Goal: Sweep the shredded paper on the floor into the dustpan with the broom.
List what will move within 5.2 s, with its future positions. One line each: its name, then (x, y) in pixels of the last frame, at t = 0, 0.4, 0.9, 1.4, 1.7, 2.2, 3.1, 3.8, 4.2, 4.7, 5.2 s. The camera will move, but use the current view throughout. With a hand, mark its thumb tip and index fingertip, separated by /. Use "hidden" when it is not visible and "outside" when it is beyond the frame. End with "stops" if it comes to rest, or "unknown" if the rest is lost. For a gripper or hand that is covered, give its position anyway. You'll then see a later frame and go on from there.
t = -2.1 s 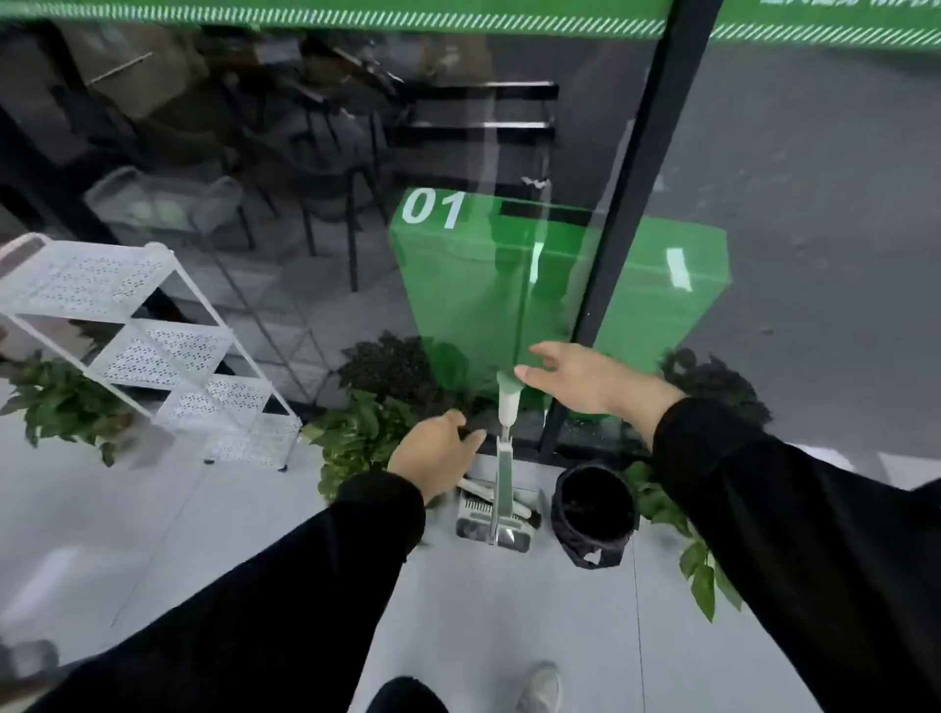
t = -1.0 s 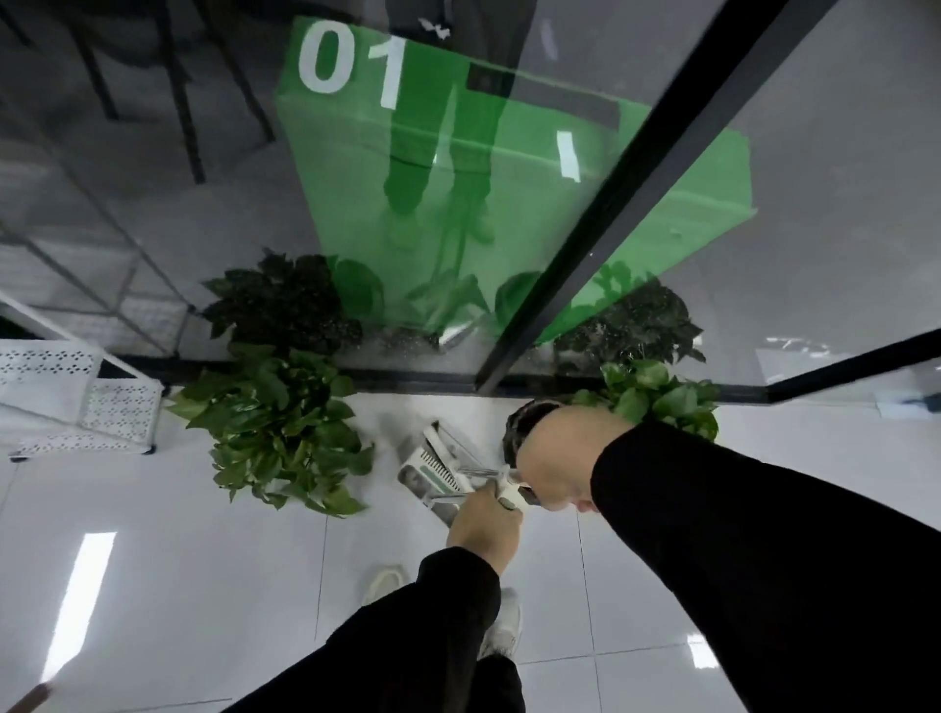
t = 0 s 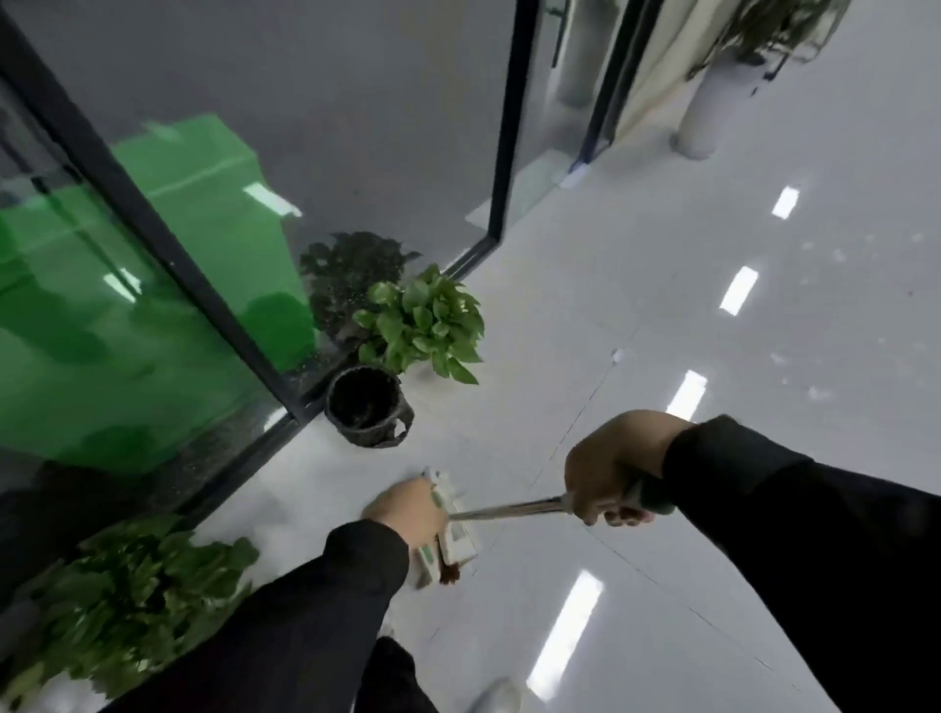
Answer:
white and green broom: (515, 510) (738, 527) (692, 354) (682, 292) (754, 311) (844, 327) (842, 290) (868, 220) (892, 217) (908, 251) outside
white and green long-handled dustpan: (438, 537) (569, 466) (581, 318) (627, 264) (699, 243) (778, 228) (802, 186) (845, 174) (863, 164) (915, 183) outside
shredded white paper: (831, 309) (831, 309) (831, 309) (831, 309) (831, 309) (831, 309) (831, 309) outside outside stops
left hand: (442, 504)/(438, 509) (541, 446)/(532, 456) (556, 310)/(552, 309) (588, 258)/(586, 260) (658, 240)/(657, 241) (737, 213)/(736, 208) (796, 174)/(789, 163) (818, 158)/(814, 154) (849, 148)/(840, 147) (905, 172)/(902, 161) outside
right hand: (595, 512)/(600, 518) (886, 592)/(902, 606) (726, 382)/(731, 390) (716, 309)/(712, 317) (802, 326)/(798, 333) (899, 337)/(896, 348) (812, 271)/(811, 268) (848, 206)/(850, 205) (859, 199)/(858, 197) (882, 228)/(878, 230) outside

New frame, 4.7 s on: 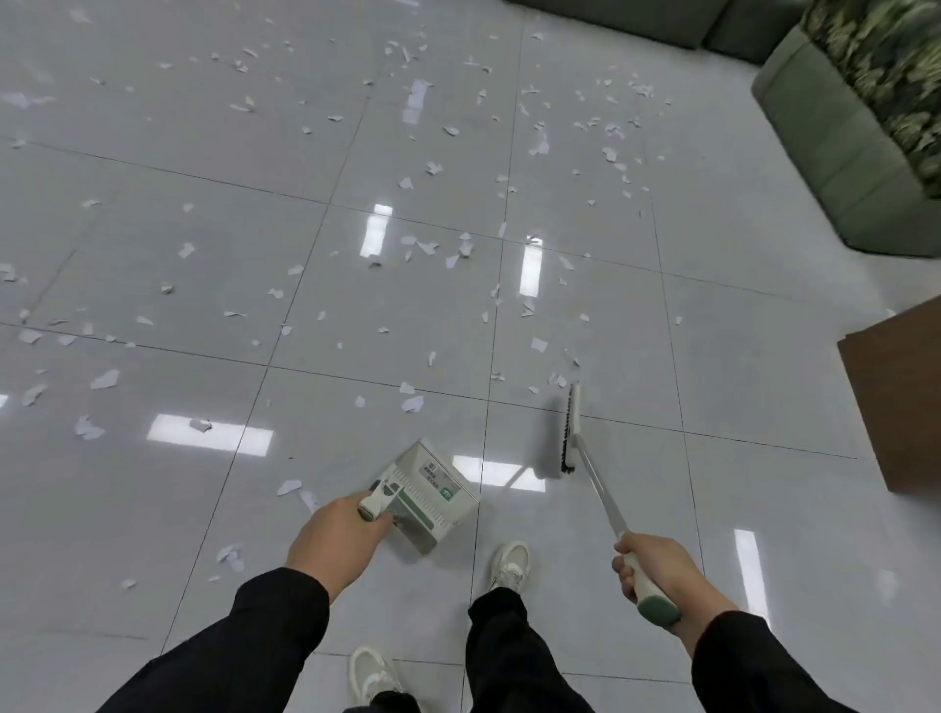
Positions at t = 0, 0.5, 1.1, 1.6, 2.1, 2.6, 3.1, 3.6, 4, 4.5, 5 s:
white and green broom: (601, 492) (671, 365) (552, 310) (577, 265) (753, 268) (769, 260) (678, 234) (657, 193) (701, 159) (645, 133) (588, 97)
white and green long-handled dustpan: (423, 495) (527, 372) (524, 322) (526, 287) (643, 250) (678, 253) (667, 248) (634, 224) (627, 173) (613, 144) (589, 126)
shredded white paper: (426, 247) (426, 247) (502, 180) (443, 249) (443, 249) (443, 249) (610, 159) (578, 126) (451, 225) (451, 225) (453, 204)
left hand: (383, 514)/(376, 535) (502, 384)/(500, 395) (503, 336)/(504, 344) (504, 291)/(504, 299) (615, 251)/(615, 256) (658, 255)/(657, 262) (647, 253)/(648, 264) (610, 226)/(615, 236) (607, 181)/(612, 183) (599, 152)/(605, 155) (579, 134)/(584, 139)
right hand: (621, 557)/(616, 558) (679, 403)/(677, 405) (559, 345)/(555, 347) (607, 316)/(602, 312) (761, 300)/(757, 301) (778, 282)/(776, 288) (688, 259)/(681, 263) (693, 219)/(690, 218) (716, 184)/(713, 185) (647, 156)/(646, 155) (607, 112)/(606, 115)

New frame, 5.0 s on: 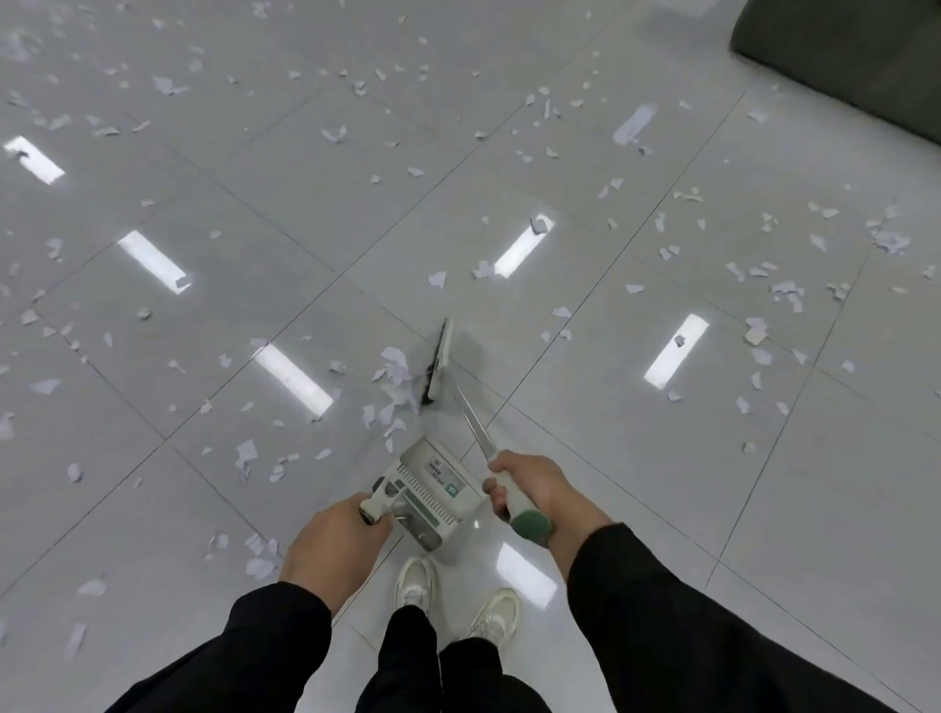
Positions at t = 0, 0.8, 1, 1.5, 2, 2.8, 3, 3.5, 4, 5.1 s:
white and green broom: (476, 426) outside outside (845, 398) (688, 273) outside outside outside outside outside
white and green long-handled dustpan: (431, 492) (724, 406) (767, 399) (767, 368) (659, 300) (843, 228) (903, 221) (939, 228) (910, 211) outside
shredded white paper: (394, 375) (656, 270) (656, 270) (676, 258) (595, 213) (654, 250) (654, 250) (654, 250) (888, 127) (911, 49)
left hand: (385, 510)/(381, 531) (682, 391)/(669, 407) (721, 371)/(711, 382) (724, 351)/(714, 360) (620, 289)/(617, 300) (808, 213)/(799, 221) (864, 205)/(859, 210) (895, 202)/(888, 208) (874, 206)/(855, 212) (918, 137)/(929, 134)
right hand: (491, 475)/(487, 479) (931, 560)/(927, 559) outside (817, 433)/(811, 438) (714, 322)/(704, 325) outside outside outside outside outside

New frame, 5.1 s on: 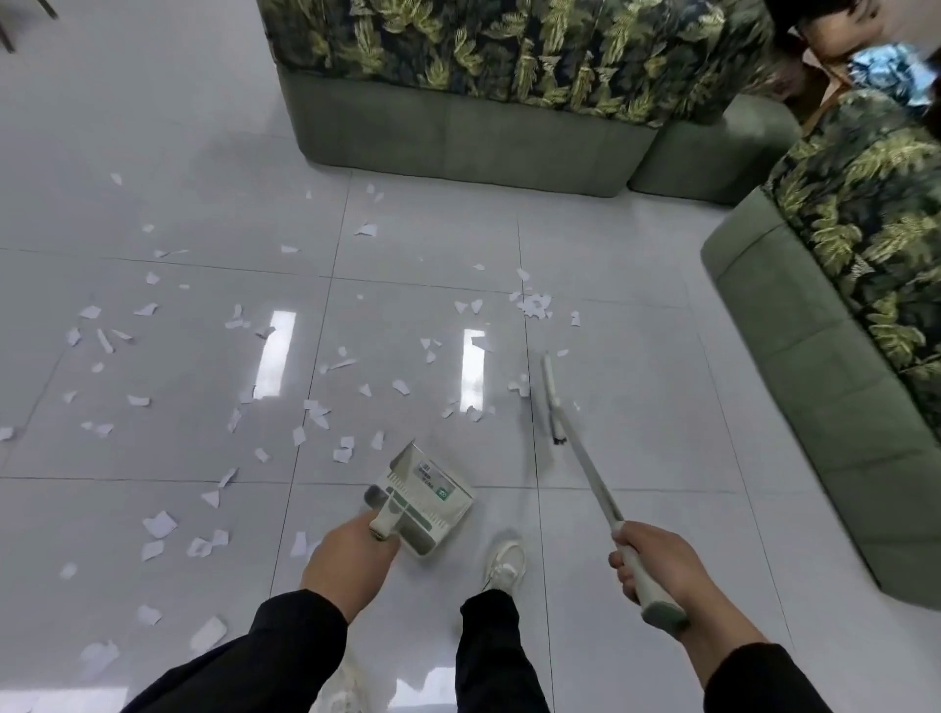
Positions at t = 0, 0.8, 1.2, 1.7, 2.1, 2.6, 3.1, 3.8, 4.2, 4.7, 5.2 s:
white and green broom: (593, 478) (514, 408) (505, 433) (699, 338) (719, 267) (587, 243) (492, 230) (592, 279) (495, 272) (534, 201) (591, 141)
white and green long-handled dustpan: (423, 498) (481, 439) (517, 495) (596, 400) (608, 304) (551, 289) (470, 294) (482, 302) (455, 333) (477, 265) (504, 173)
shredded white paper: (316, 412) (387, 367) (379, 445) (319, 413) (319, 413) (450, 269) (392, 245) (266, 408) stops
left hand: (388, 538)/(390, 550) (471, 490)/(474, 502) (505, 528)/(514, 542) (591, 422)/(601, 446) (597, 333)/(606, 342) (540, 315)/(551, 326) (463, 312)/(465, 325) (466, 320)/(469, 329) (441, 361)/(452, 370) (468, 288)/(476, 293) (483, 193)/(492, 198)
right hand: (614, 541)/(610, 547) (537, 467)/(529, 465) (564, 464)/(560, 463) (738, 378)/(732, 379) (731, 292)/(729, 293) (594, 278)/(593, 280) (525, 256)/(523, 258) (603, 299)/(602, 298) (520, 296)/(518, 300) (574, 228)/(571, 227) (606, 159)/(604, 160)

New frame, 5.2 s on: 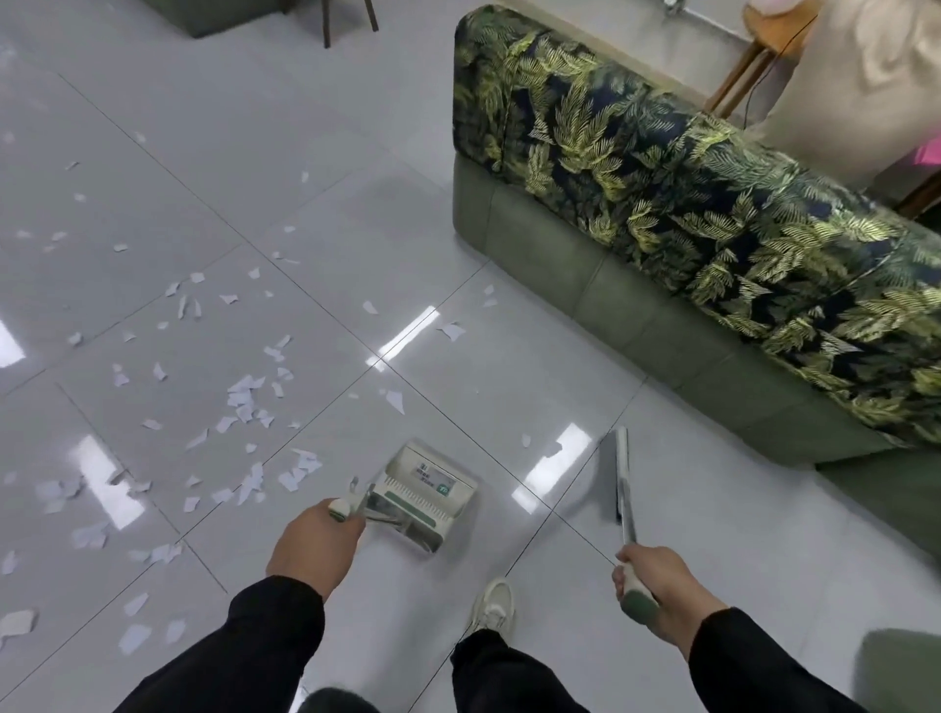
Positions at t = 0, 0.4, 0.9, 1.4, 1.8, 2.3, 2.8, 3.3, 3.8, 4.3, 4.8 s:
white and green broom: (626, 515) (504, 423) (266, 344) (393, 239) (502, 195) (354, 227) (406, 185) (429, 227) (232, 239) (232, 141) (280, 30)
white and green long-handled dustpan: (422, 495) (387, 422) (238, 394) (324, 312) (378, 263) (357, 261) (341, 221) (339, 249) (232, 278) (179, 204) (212, 122)
shredded white paper: (247, 426) (247, 426) (230, 414) (240, 383) (240, 383) (233, 260) (228, 248) (228, 248) (140, 270) (236, 400) (236, 400)
left hand: (355, 514)/(350, 537) (342, 454)/(342, 468) (227, 421)/(226, 435) (297, 336)/(296, 339) (346, 284)/(350, 297) (340, 296)/(351, 305) (326, 255)/(331, 262) (316, 273)/(318, 282) (227, 308)/(231, 314) (177, 233)/(184, 239) (208, 140)/(217, 148)
right hand: (623, 565)/(621, 564) (479, 473)/(478, 469) (276, 382)/(273, 391) (425, 269)/(425, 269) (526, 223)/(525, 224) (384, 244)/(381, 256) (455, 211)/(450, 209) (444, 257)/(441, 258) (271, 248)/(275, 259) (279, 153)/(283, 160) (308, 44)/(312, 49)

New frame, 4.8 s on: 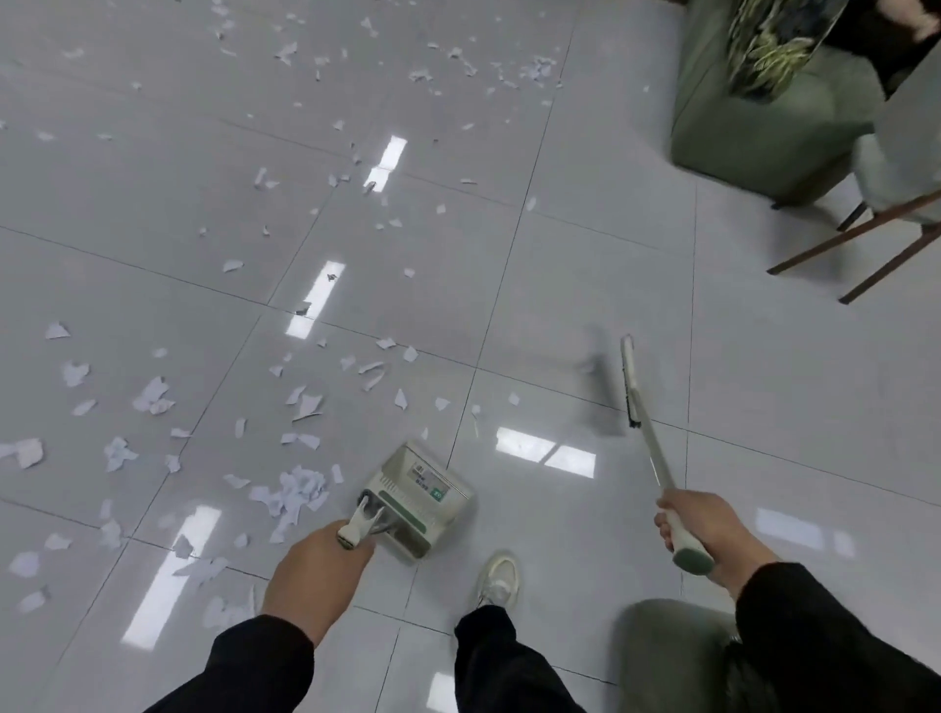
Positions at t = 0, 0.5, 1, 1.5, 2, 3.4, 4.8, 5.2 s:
white and green broom: (653, 445) (559, 411) (373, 419) (363, 523) (200, 558) (176, 657) outside outside
white and green long-handled dustpan: (415, 498) (438, 461) (362, 507) (257, 590) (179, 703) outside outside outside
shredded white paper: (291, 492) (291, 492) (266, 451) (147, 519) (60, 582) (72, 643) outside outside
left hand: (370, 531)/(362, 555) (395, 537)/(402, 546) (328, 582)/(335, 596) (219, 664)/(225, 686) outside outside outside outside
right hand: (659, 506)/(658, 512) (551, 463)/(554, 468) (413, 470)/(409, 467) (379, 607)/(377, 605) (252, 610)/(253, 611) (237, 587)/(254, 583) outside outside

